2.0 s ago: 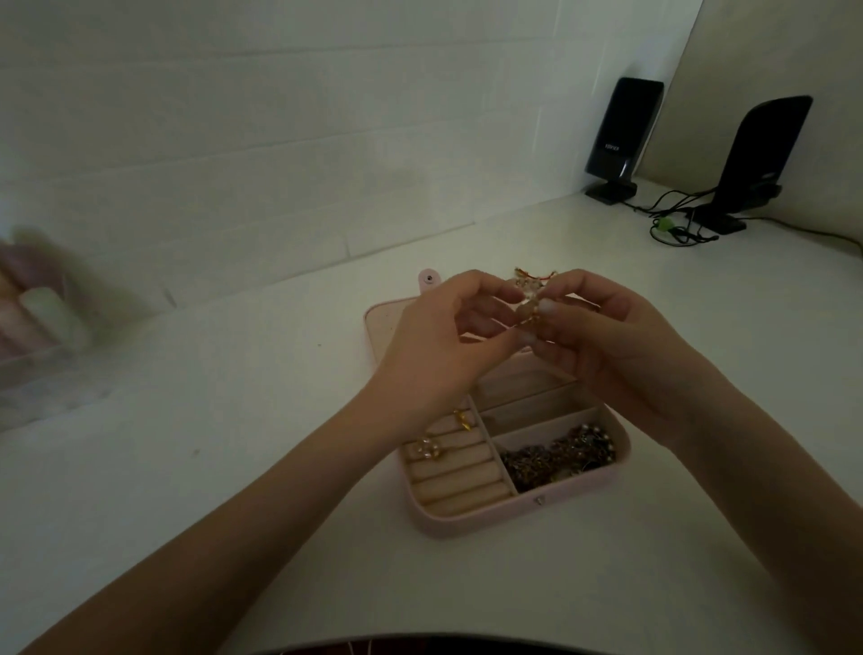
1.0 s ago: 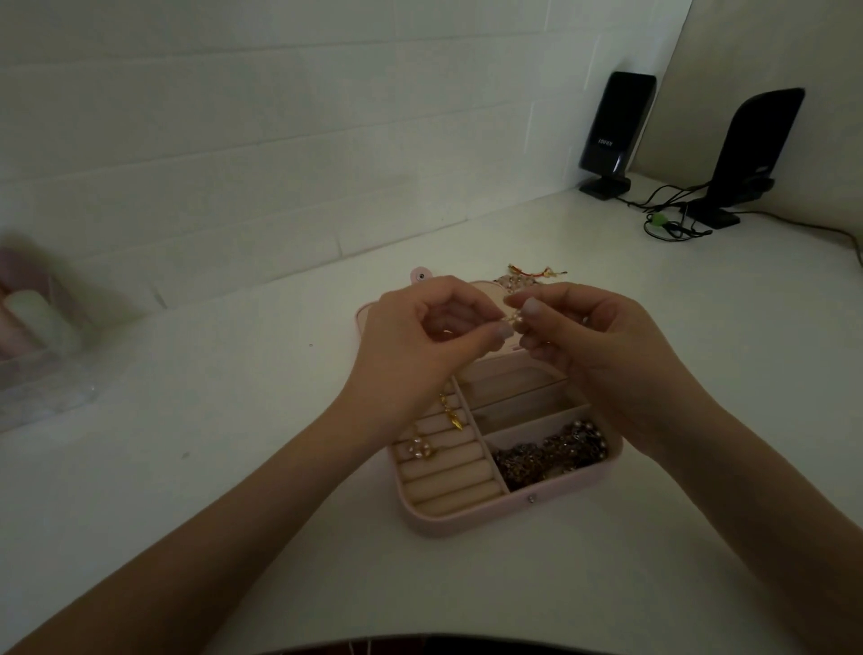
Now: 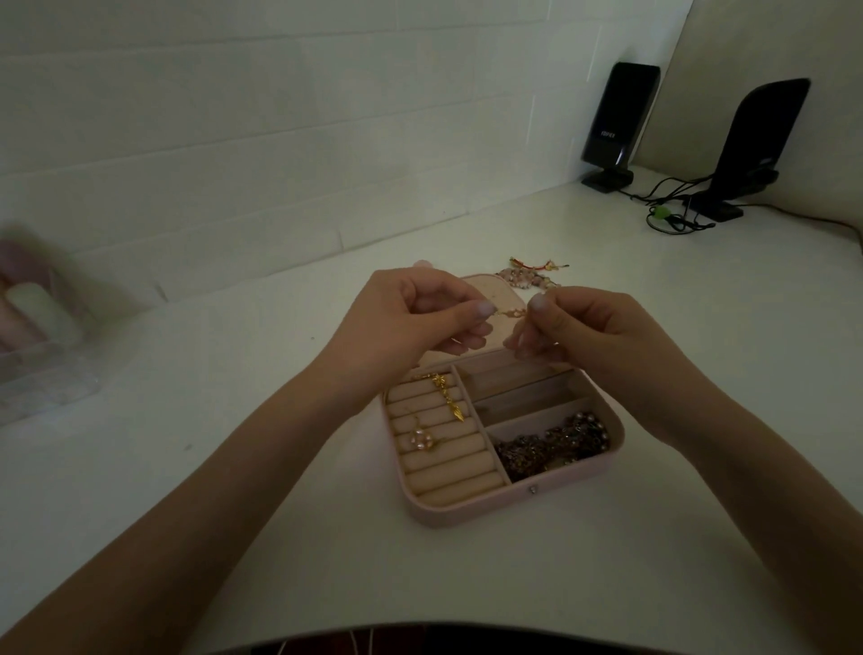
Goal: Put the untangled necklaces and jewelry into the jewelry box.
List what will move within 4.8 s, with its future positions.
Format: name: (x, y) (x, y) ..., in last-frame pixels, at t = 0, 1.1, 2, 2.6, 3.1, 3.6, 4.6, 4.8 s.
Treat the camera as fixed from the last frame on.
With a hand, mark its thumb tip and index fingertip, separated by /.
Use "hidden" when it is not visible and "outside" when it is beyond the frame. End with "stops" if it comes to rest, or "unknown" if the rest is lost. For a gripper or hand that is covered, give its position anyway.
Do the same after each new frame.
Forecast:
gold chain with flower pendant: (512, 313) (454, 399) (451, 424) stops
red cord bracelet with gold charms: (537, 265) (537, 265) (537, 265) (537, 265) (537, 265) (550, 258) (537, 396) (517, 411)
left hand: (488, 308)/(490, 307) (436, 392)/(438, 391) (446, 407)/(447, 394) (442, 410)/(447, 389) (453, 304)/(454, 299) (449, 286)/(456, 275) (517, 400)/(520, 394) (538, 389)/(521, 386)
right hand: (532, 302)/(520, 346) (467, 403)/(452, 383) (458, 461)/(450, 451) (515, 340)/(517, 375) (554, 257)/(548, 239) (552, 236)/(549, 240) (556, 386)/(559, 382) (552, 371)/(551, 358)

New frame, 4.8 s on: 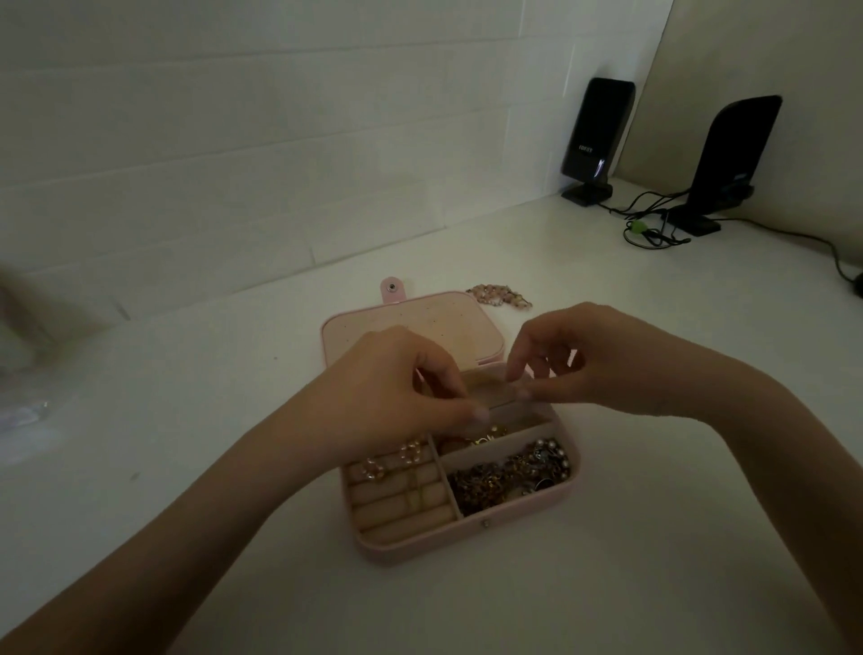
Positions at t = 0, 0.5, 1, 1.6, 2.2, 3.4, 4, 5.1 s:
pink jewelry box: (448, 427) (448, 427) (448, 427) (448, 427) (448, 427) (448, 427) (448, 427) (332, 399)
pink beaded bracelet: (500, 296) (500, 296) (500, 296) (515, 276) (504, 399) (359, 428) stops
silver chain bracelet: (488, 294) (488, 294) (488, 294) (488, 294) (488, 294) (513, 301) (513, 396) (336, 443)
left hand: (494, 417)/(477, 414) (462, 403)/(467, 402) (458, 332)/(461, 340) (441, 303)/(443, 289) (476, 399)/(471, 390) (429, 323)/(434, 300) (500, 387)/(492, 388) (307, 320)/(283, 363)
right hand: (513, 395)/(511, 383) (509, 394)/(507, 397) (534, 299)/(525, 284) (523, 246)/(515, 251) (522, 386)/(536, 387) (520, 283)/(508, 271) (525, 374)/(509, 349) (459, 393)/(442, 387)

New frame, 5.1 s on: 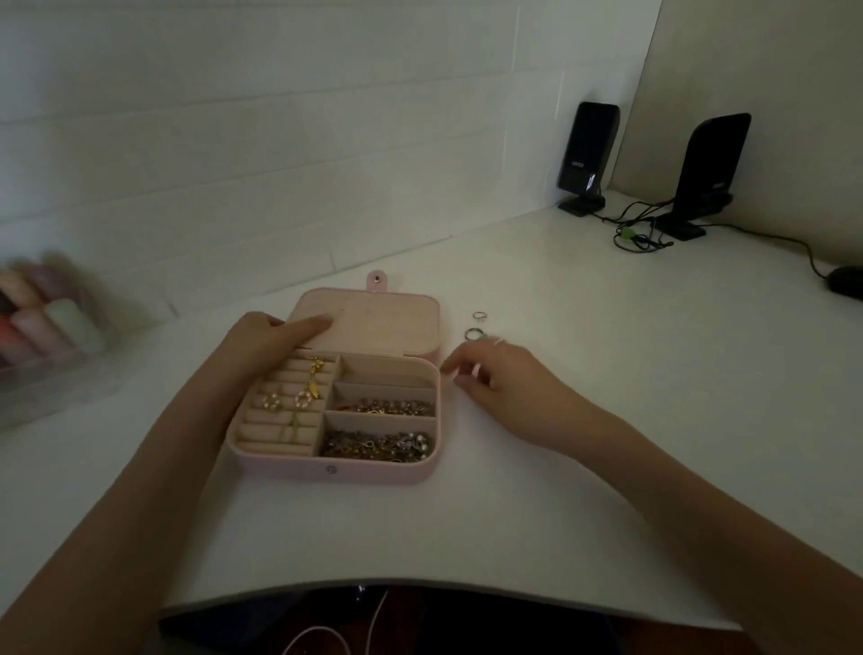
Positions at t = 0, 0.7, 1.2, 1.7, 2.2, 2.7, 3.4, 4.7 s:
pink jewelry box: (351, 385) (355, 366) (346, 366) (329, 374) (349, 374) (348, 375) (362, 375) (362, 372)
thin silver ring: (479, 316) (480, 305) (364, 337) hidden hidden hidden hidden hidden
small silver ring: hidden hidden hidden (411, 335) (381, 336) hidden hidden hidden
large silver ring: (475, 335) (475, 335) hidden hidden hidden (465, 336) (383, 358) (383, 358)
left hand: (331, 311)/(310, 349) (274, 278)/(280, 304) (268, 280)/(262, 298) (253, 294)/(249, 309) (270, 291)/(270, 310) (271, 292)/(273, 313) (280, 291)/(282, 311) (279, 286)/(282, 303)
right hand: (460, 372)/(445, 368) (488, 302)/(482, 308) (372, 336)/(362, 332) (416, 341)/(409, 336) (389, 341)/(381, 333) (464, 337)/(460, 331) (446, 333)/(454, 313) (415, 302)/(401, 289)

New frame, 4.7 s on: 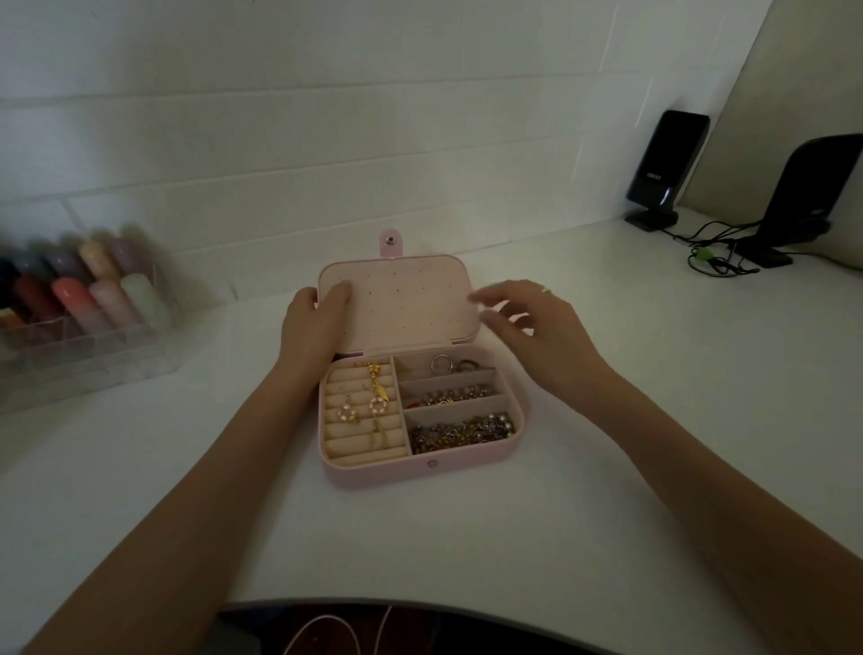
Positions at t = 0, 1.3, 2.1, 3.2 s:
pink jewelry box: (413, 374) (465, 351) (469, 346) (250, 299)
left hand: (342, 279)/(341, 297) (438, 405)/(423, 285) (432, 404)/(413, 288) (260, 329)/(250, 287)
right hand: (482, 310)/(469, 295) (488, 398)/(472, 300) (496, 372)/(516, 252) (289, 318)/(272, 281)

